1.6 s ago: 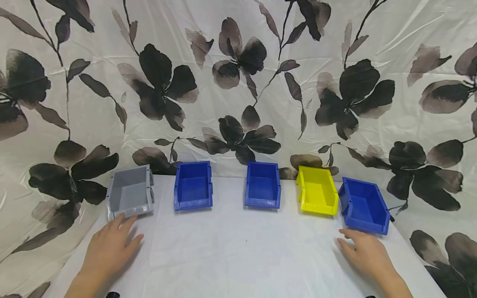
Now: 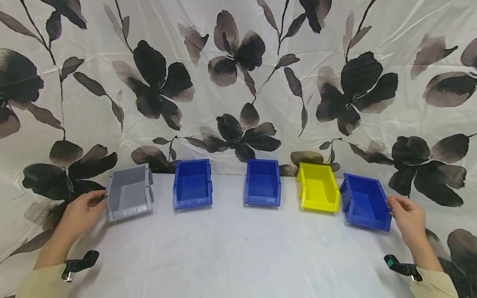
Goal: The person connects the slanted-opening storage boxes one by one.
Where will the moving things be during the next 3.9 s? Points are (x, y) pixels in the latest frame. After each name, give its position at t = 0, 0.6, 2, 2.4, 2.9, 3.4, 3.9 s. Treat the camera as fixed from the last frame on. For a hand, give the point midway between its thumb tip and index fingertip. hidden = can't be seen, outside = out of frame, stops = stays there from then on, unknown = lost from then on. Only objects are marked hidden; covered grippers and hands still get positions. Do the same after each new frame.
gray storage bin: (130, 192) (130, 192) (131, 193) (134, 193) (132, 205) (142, 222) (168, 232)
left hand: (103, 194) (106, 188) (110, 184) (110, 184) (108, 194) (116, 208) (143, 218)

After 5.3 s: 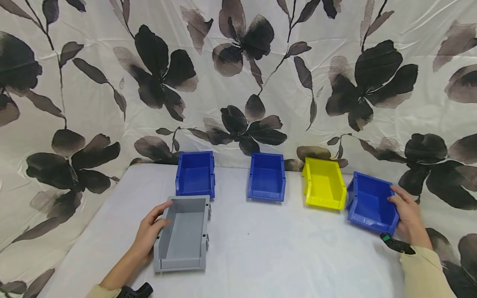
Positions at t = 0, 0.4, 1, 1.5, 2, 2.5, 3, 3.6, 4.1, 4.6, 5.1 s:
blue storage bin: (372, 203) (377, 204) (374, 203) (348, 212) (316, 220) (287, 217) (265, 215) (244, 218) (235, 223) stops
right hand: (378, 190) (385, 190) (381, 184) (356, 188) (326, 195) (299, 193) (278, 191) (256, 196) (248, 202) (244, 201) (243, 200)

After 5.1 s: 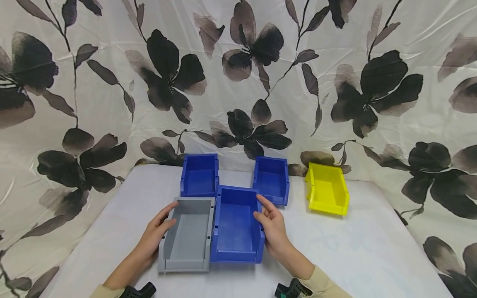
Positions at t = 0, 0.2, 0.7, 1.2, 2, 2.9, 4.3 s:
blue storage bin: (238, 224) (237, 224) (236, 227) (236, 227) (236, 228) (234, 236) (234, 236)
right hand: (249, 203) (248, 202) (247, 204) (227, 205) (208, 208) (203, 218) (257, 174)

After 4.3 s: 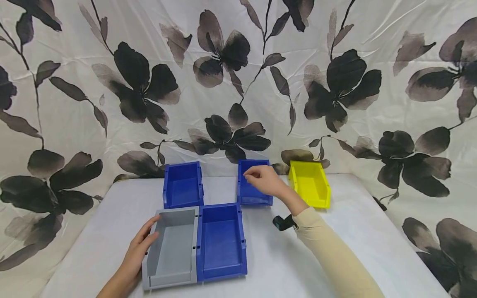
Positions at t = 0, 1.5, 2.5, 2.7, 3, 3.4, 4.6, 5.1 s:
yellow storage bin: (310, 185) (310, 185) (310, 185) (309, 186) (309, 186) (309, 184) (287, 205) (279, 219)
right hand: (238, 176) (320, 166) (316, 174) (315, 175) (316, 175) (316, 173) (295, 184) (288, 195)

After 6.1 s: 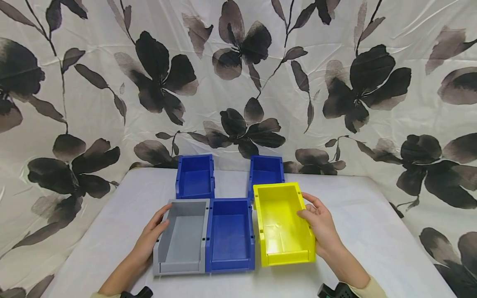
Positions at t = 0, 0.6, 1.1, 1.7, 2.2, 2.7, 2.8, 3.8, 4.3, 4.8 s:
right hand: (292, 201) (288, 201) (287, 200) (288, 202) (288, 200) (288, 200) (288, 200) (271, 199) (249, 204) (245, 206)

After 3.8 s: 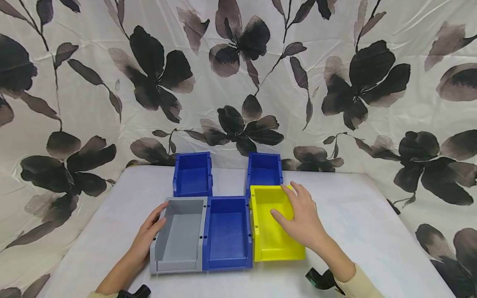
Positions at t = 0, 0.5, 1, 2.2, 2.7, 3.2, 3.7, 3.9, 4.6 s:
yellow storage bin: (277, 223) (277, 223) (276, 224) (273, 233) stops
blue storage bin: (265, 174) (265, 174) (265, 174) (265, 174) (265, 174) (265, 174) (265, 174) (264, 177) (278, 181)
right hand: (269, 197) (248, 203) (243, 204) (250, 202) (268, 174) (279, 166) (274, 167) (272, 169) (285, 171)

